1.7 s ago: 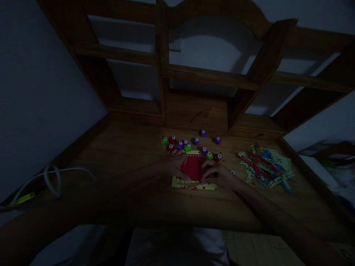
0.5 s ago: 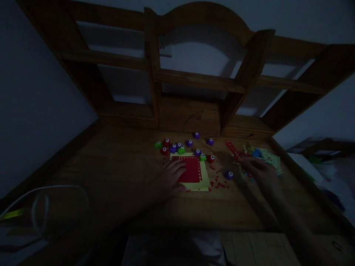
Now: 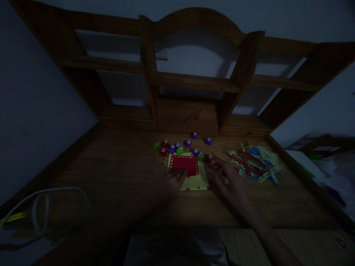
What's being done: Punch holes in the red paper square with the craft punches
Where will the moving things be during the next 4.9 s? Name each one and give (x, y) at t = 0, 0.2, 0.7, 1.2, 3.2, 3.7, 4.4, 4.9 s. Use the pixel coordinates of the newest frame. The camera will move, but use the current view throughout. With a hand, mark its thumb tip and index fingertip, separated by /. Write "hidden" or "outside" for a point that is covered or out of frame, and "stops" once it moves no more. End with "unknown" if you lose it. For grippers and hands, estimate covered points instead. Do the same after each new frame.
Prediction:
red paper square: (184, 166) (182, 166) (210, 169) (209, 173) (188, 186) (181, 168) stops
left hand: (176, 180)/(186, 173) (177, 169)/(179, 166) (184, 176)/(187, 171) (184, 180)/(187, 179) unknown
right hand: (216, 173)/(216, 157) (209, 169)/(218, 149) (212, 176)/(216, 184) (211, 182)/(212, 188) (207, 176)/(193, 169) (195, 182)/(185, 173) (190, 178)/(191, 180) (189, 179)/(189, 178)

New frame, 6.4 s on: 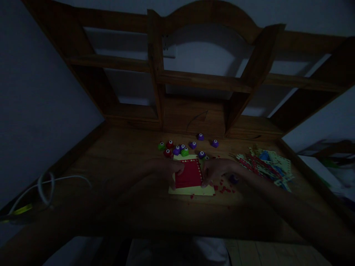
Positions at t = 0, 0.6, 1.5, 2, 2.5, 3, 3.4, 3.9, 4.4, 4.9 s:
left hand: (183, 181)/(182, 175) (174, 206)/(185, 190) (172, 202)/(182, 189) (175, 213)/(189, 196) (172, 210)/(184, 191) unknown

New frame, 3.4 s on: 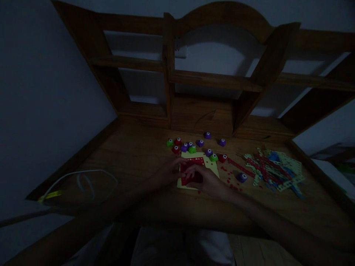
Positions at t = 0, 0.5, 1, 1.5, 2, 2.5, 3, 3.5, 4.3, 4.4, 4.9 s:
punched red paper strip: hidden hidden hidden hidden hidden (186, 183) (187, 184) (189, 184) (198, 192) (198, 192) (193, 191)
right hand: (187, 186)/(187, 177) (183, 182)/(183, 177) (181, 181)/(182, 178) (183, 184)/(183, 180) (183, 184)/(184, 183) (187, 185)/(187, 182) (192, 185)/(189, 181) (197, 188)/(192, 182) (204, 187)/(201, 186) (204, 187)/(202, 186) (206, 186)/(203, 184)

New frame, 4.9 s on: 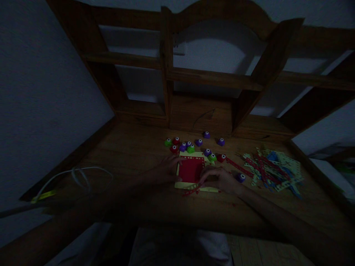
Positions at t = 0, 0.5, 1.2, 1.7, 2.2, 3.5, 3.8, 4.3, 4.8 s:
red paper square: (191, 169) (192, 170) (191, 166) (205, 185) (196, 169) (198, 171) stops
punched red paper strip: (191, 191) (203, 199) hidden hidden hidden hidden hidden hidden hidden
left hand: (183, 179)/(186, 161) (183, 179)/(185, 161) (187, 179)/(196, 173) (185, 188)/(202, 181) (193, 184)/(192, 176) (195, 185)/(193, 180) (194, 180)/(196, 181) (194, 180)/(196, 183) (195, 180)/(193, 182)
right hand: (204, 186)/(201, 184) (217, 194)/(215, 193) unknown

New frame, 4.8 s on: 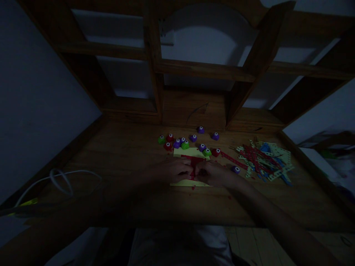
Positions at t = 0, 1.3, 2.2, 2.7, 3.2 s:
left hand: (190, 176)/(188, 178) (184, 179)/(187, 168) (186, 179)/(187, 170) (191, 180)/(194, 173) (188, 180)/(191, 170)
right hand: (199, 177)/(197, 178) (200, 181)/(201, 174) (202, 183)/(203, 174) (197, 182)/(198, 178) (197, 182)/(200, 177)

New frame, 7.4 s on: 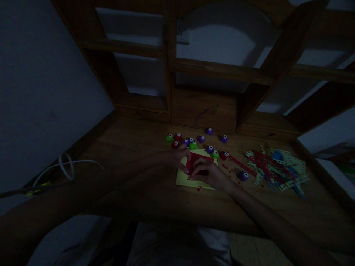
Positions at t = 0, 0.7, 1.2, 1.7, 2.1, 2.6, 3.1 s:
punched red paper strip: hidden (195, 179) (195, 179) (195, 179) (198, 182) (206, 189) (200, 185)
left hand: (188, 173)/(189, 161) (188, 173)/(189, 161) (189, 175)/(189, 161) (189, 175)/(189, 160) (189, 175)/(189, 160) (196, 175)/(190, 160) (196, 175)/(190, 159)
right hand: (193, 180)/(191, 178) (198, 182)/(195, 179) (199, 182)/(198, 179) (202, 181)/(200, 179) (206, 184)/(201, 177) (210, 187)/(206, 182) (213, 188)/(210, 185)

